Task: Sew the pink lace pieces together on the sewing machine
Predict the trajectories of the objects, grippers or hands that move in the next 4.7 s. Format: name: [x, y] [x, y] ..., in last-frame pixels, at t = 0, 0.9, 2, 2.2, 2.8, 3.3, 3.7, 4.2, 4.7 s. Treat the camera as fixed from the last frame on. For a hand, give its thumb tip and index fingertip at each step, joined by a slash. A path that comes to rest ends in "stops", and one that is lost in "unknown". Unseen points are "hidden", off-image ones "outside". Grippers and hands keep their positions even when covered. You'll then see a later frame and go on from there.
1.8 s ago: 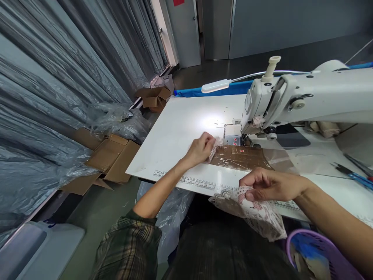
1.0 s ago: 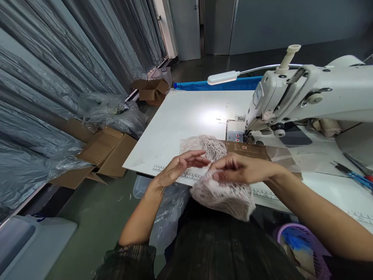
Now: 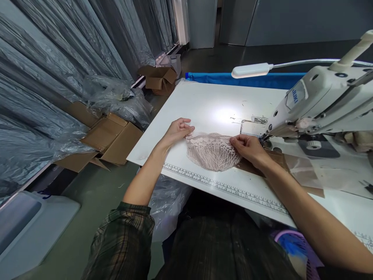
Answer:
pink lace piece: [213, 152] [210, 152] [216, 153] [211, 151] [214, 152] [215, 156] [215, 169] [217, 172] [197, 188]
left hand: [195, 131]/[192, 124] [197, 136]/[194, 132] [219, 135]/[219, 130] [215, 129]/[214, 126] [202, 138]/[198, 140] [188, 161]/[203, 156] [181, 182]/[193, 177] [192, 192]/[194, 185] [190, 200]/[187, 189]
right hand: [228, 141]/[231, 147] [233, 142]/[238, 150] [234, 148]/[240, 148] [232, 154]/[237, 148] [233, 148]/[240, 153] [242, 165]/[233, 161] [241, 188]/[232, 188] [244, 192]/[236, 191] [211, 207]/[201, 202]

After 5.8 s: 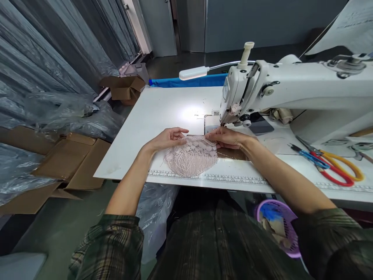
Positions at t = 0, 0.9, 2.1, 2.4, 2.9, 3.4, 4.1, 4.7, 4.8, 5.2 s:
left hand: [186, 144]/[189, 134] [173, 153]/[173, 141] [172, 152]/[171, 140] [169, 148]/[170, 137] [172, 154]/[171, 139] [172, 154]/[171, 136] [176, 152]/[177, 138] [172, 152]/[171, 133] stops
right hand: [204, 140]/[208, 146] [205, 146]/[203, 143] [199, 143]/[203, 146] [200, 141]/[207, 148] [199, 142]/[205, 147] [200, 142]/[204, 146] [177, 148]/[183, 149] [180, 146]/[185, 144] [180, 144]/[185, 144] [182, 142]/[186, 144]

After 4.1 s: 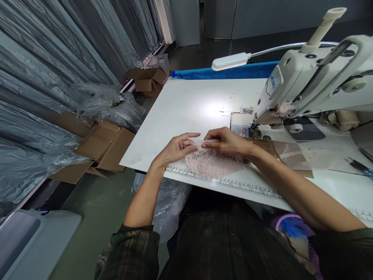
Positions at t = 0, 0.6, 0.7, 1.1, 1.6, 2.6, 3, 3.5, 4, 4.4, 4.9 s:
left hand: [199, 151]/[201, 135] [195, 150]/[195, 130] [195, 150]/[195, 130] [196, 148]/[193, 130] [196, 157]/[193, 130] [195, 150]/[195, 132] [204, 144]/[205, 129] [195, 143]/[196, 132] [197, 143]/[197, 133] [197, 142]/[196, 134] [198, 141]/[198, 140]
right hand: [202, 147]/[206, 148] [206, 146]/[210, 144] [206, 144]/[209, 143] [207, 142]/[210, 143] [207, 140]/[210, 142] [206, 143]/[209, 144] [207, 146]/[208, 145] [221, 145]/[218, 145] [233, 148]/[231, 144] [234, 143]/[231, 144] [233, 144]/[230, 142]

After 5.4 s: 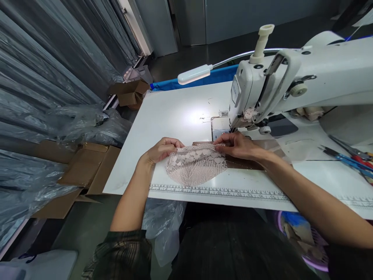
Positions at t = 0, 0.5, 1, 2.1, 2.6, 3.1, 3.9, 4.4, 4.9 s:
left hand: [178, 152]/[178, 154] [185, 148]/[190, 140] [212, 148]/[215, 134] [211, 148]/[214, 134] [212, 147]/[215, 135] [172, 144]/[172, 136] [177, 155]/[174, 155] [175, 163]/[172, 153] [177, 163]/[172, 154]

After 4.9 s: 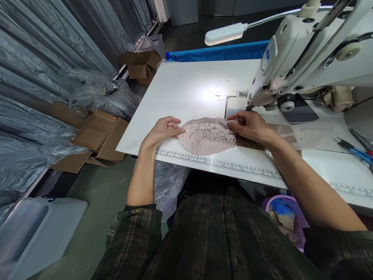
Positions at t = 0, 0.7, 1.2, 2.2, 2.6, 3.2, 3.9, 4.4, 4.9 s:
pink lace piece: [206, 136] [202, 135] [203, 134] [205, 137] [206, 136] [210, 135] [208, 134] [217, 145] [223, 150]
red and yellow handled scissors: [365, 145] [365, 145] [365, 145] [365, 145] [365, 145] outside outside outside [292, 217]
left hand: [186, 133]/[181, 125] [186, 133]/[181, 126] [185, 133]/[182, 126] [187, 127]/[180, 124] [187, 124]/[186, 121] [204, 154]/[208, 152] [209, 148]/[210, 151] [221, 161]/[221, 164] [227, 167]/[227, 172]
right hand: [228, 126]/[228, 123] [201, 154]/[201, 154] [200, 148]/[201, 151] [238, 138]/[226, 131] [265, 141]/[251, 131] outside outside outside [278, 212]/[263, 209]

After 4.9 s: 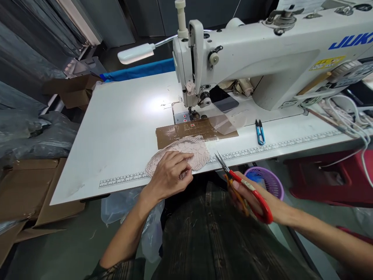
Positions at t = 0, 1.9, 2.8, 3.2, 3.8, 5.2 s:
pink lace piece: [178, 156] [182, 164] [183, 165] [182, 166] [182, 168] [186, 161]
red and yellow handled scissors: [244, 189] [227, 186] [226, 184] [225, 185] [222, 184] hidden
left hand: [187, 170]/[188, 174] [193, 179]/[195, 183] [194, 183]/[196, 187] [195, 185]/[196, 189] [194, 187]/[196, 191] [154, 152]/[157, 155]
right hand: [233, 190]/[226, 193] [215, 178]/[218, 189] [213, 177]/[219, 187] [212, 177]/[217, 188] [210, 176]/[213, 187] unknown

